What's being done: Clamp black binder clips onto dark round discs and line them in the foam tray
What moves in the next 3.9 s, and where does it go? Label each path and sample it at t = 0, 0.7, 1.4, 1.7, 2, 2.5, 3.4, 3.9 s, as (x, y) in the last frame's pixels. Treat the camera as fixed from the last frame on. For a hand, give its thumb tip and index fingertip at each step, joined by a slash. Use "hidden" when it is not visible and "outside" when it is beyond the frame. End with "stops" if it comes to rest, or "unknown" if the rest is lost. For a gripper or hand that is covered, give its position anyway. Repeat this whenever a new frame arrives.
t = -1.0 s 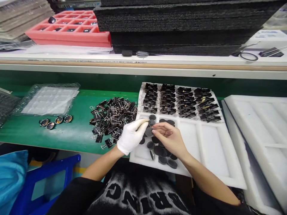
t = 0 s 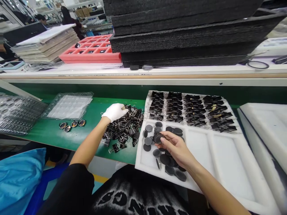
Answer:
round metal-rimmed watch part: (158, 139) (158, 148) (166, 135) (167, 134) (166, 135) (166, 136) (176, 130) (173, 132)
dark round disc: (158, 138) (158, 147) (166, 134) (167, 133) (166, 134) (166, 135) (176, 129) (173, 131)
black binder clip: hidden (150, 144) (156, 133) (158, 136) (157, 139) (157, 139) (172, 135) (169, 137)
left hand: (128, 110)/(123, 113) (146, 138)/(139, 138) (155, 140)/(147, 141) (152, 141)/(145, 143) (152, 145)/(146, 145) (156, 145)/(147, 144) (148, 122)/(143, 123) (135, 113)/(132, 111)
right hand: (160, 137)/(157, 135) (158, 147)/(153, 145) (169, 133)/(164, 129) (169, 133)/(166, 130) (168, 135)/(165, 132) (167, 136)/(164, 133) (177, 130)/(173, 129) (175, 131)/(170, 130)

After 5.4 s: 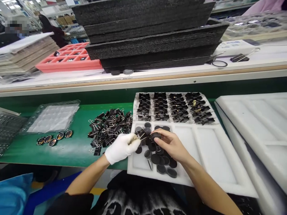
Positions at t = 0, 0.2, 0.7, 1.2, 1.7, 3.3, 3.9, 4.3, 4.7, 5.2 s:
dark round disc: (156, 136) (157, 141) (155, 147) (153, 143) (152, 140) (209, 130) stops
black binder clip: hidden hidden (160, 147) (160, 144) (158, 139) (216, 130) stops
black binder clip: (142, 135) (145, 143) (147, 148) (147, 143) (147, 139) (203, 130) stops
round metal-rimmed watch part: hidden hidden hidden hidden hidden hidden (74, 136) (82, 132) (77, 131) (139, 144)
dark round disc: hidden hidden hidden hidden hidden (171, 149) (161, 147) (142, 142) stops
left hand: (138, 140)/(132, 146) (139, 148)/(132, 150) (142, 152)/(132, 150) (147, 147)/(138, 148) (146, 143)/(144, 145) (62, 134)/(60, 128) (77, 138)/(72, 135) (85, 134)/(82, 130) (76, 129)/(77, 127) (134, 142)/(140, 133)
right hand: (154, 138)/(150, 135) (154, 144)/(152, 139) (153, 152)/(148, 141) (154, 144)/(149, 138) (155, 145)/(152, 131) (176, 153)/(171, 143) (165, 151)/(161, 147) (141, 145)/(139, 142) (141, 140)/(140, 136) (141, 144)/(141, 137)

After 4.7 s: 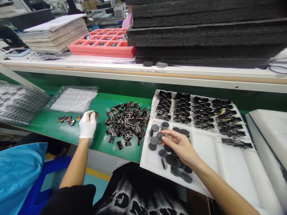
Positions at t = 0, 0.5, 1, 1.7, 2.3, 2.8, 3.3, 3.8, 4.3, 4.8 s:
round metal-rimmed watch part: (95, 115) (158, 140) (165, 139) (167, 141) (173, 137) (171, 134) (179, 131) (174, 135) hidden hidden
dark round disc: (161, 137) (159, 138) (165, 138) (167, 140) (173, 136) (171, 133) (179, 130) (174, 134) (169, 149) (166, 152)
black binder clip: hidden hidden hidden (162, 133) (159, 137) (163, 136) (178, 137) (171, 142) (171, 147) (171, 152)
black binder clip: hidden hidden hidden hidden hidden hidden hidden (127, 114) (162, 137) (157, 142)
left hand: (94, 113)/(94, 111) (154, 137)/(159, 130) (141, 120)/(135, 116) (156, 130)/(149, 137) (152, 140)/(142, 142) (156, 139)/(149, 146) (135, 130)/(132, 123) (134, 115)/(134, 117) (155, 139)/(151, 134) (153, 147)/(144, 144)
right hand: (162, 137)/(159, 132) (160, 141)/(161, 134) (164, 139)/(163, 137) (169, 142)/(164, 138) (174, 138)/(169, 135) (172, 134)/(168, 135) (180, 128)/(175, 130) (173, 134)/(167, 133) (163, 149)/(160, 145) (161, 157)/(159, 154)

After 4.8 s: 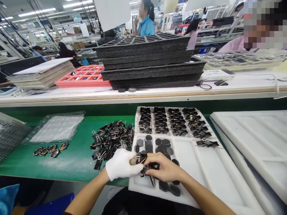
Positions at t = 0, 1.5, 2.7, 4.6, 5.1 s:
dark round disc: (149, 167) (153, 157) (163, 163) hidden hidden
black binder clip: (154, 165) (158, 157) (170, 165) hidden hidden
black binder clip: (142, 158) (147, 158) (156, 162) hidden (206, 151)
left hand: (139, 164)/(130, 163) (143, 148)/(140, 165) (154, 167)/(155, 157) (55, 146)/(50, 144) (83, 149)/(80, 140)
right hand: (145, 174)/(143, 171) (156, 152)/(153, 156) (165, 166)/(163, 155) unknown

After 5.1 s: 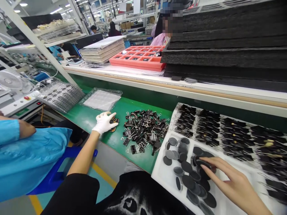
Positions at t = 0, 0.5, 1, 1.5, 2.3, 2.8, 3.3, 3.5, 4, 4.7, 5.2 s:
round metal-rimmed watch part: hidden (114, 108) (172, 144) (177, 150) (190, 151) (190, 151) (196, 145) (194, 147) (205, 150) (189, 157) (190, 159)
dark round disc: (203, 163) (201, 160) (178, 145) (179, 148) (194, 150) (193, 150) (199, 144) (197, 146) (206, 149) (191, 156) (193, 158)
black binder clip: hidden hidden hidden hidden (181, 133) (189, 142) (190, 142) (189, 144) (205, 157) (191, 165) (193, 168)
black binder clip: hidden hidden hidden hidden hidden hidden hidden hidden (141, 120) (182, 149) (179, 153)
left hand: (116, 122)/(114, 114) (120, 106)/(119, 104) (172, 137)/(175, 137) (176, 152)/(177, 136) (172, 124)/(166, 131) (177, 144)/(167, 139) (178, 141)/(166, 142) (178, 144)/(167, 147) (146, 123)/(140, 121) (178, 142)/(171, 148) (177, 159)/(163, 152)
right hand: (202, 168)/(198, 160) (200, 163)/(195, 158) (182, 157)/(175, 151) (181, 153)/(179, 146) (192, 149)/(186, 144) (190, 150)/(187, 143) (200, 145)/(195, 146) (197, 147)/(191, 148) (209, 146)/(201, 148) (188, 156)/(185, 152) (189, 157)/(184, 153)

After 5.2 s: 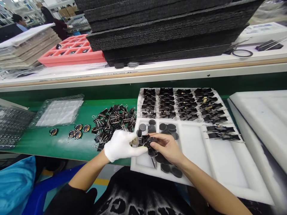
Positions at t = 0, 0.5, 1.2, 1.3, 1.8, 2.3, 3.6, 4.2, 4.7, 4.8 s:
round metal-rimmed watch part: (152, 143) (155, 138) hidden hidden hidden hidden hidden hidden hidden hidden
dark round disc: (152, 142) (155, 137) (156, 141) (156, 141) (157, 141) (167, 146) (222, 147) hidden hidden hidden
black binder clip: (152, 152) (157, 148) (164, 142) (165, 141) (164, 140) (176, 149) (230, 148) hidden hidden hidden
black binder clip: (144, 140) (142, 137) (149, 141) (150, 140) (150, 140) (159, 144) (213, 145) hidden hidden hidden
left hand: (144, 147)/(132, 146) (136, 140)/(125, 142) (148, 133)/(142, 151) (149, 137)/(141, 149) (149, 140)/(145, 145) (164, 147)/(162, 149) (113, 158)/(105, 142) (101, 141)/(96, 130) (91, 128)/(92, 122) (89, 126)/(89, 120)
right hand: (150, 143)/(147, 139) (152, 139)/(151, 138) (159, 141)/(153, 136) (158, 146)/(158, 127) (161, 139)/(158, 135) (171, 151)/(169, 144) (178, 165)/(175, 152) unknown

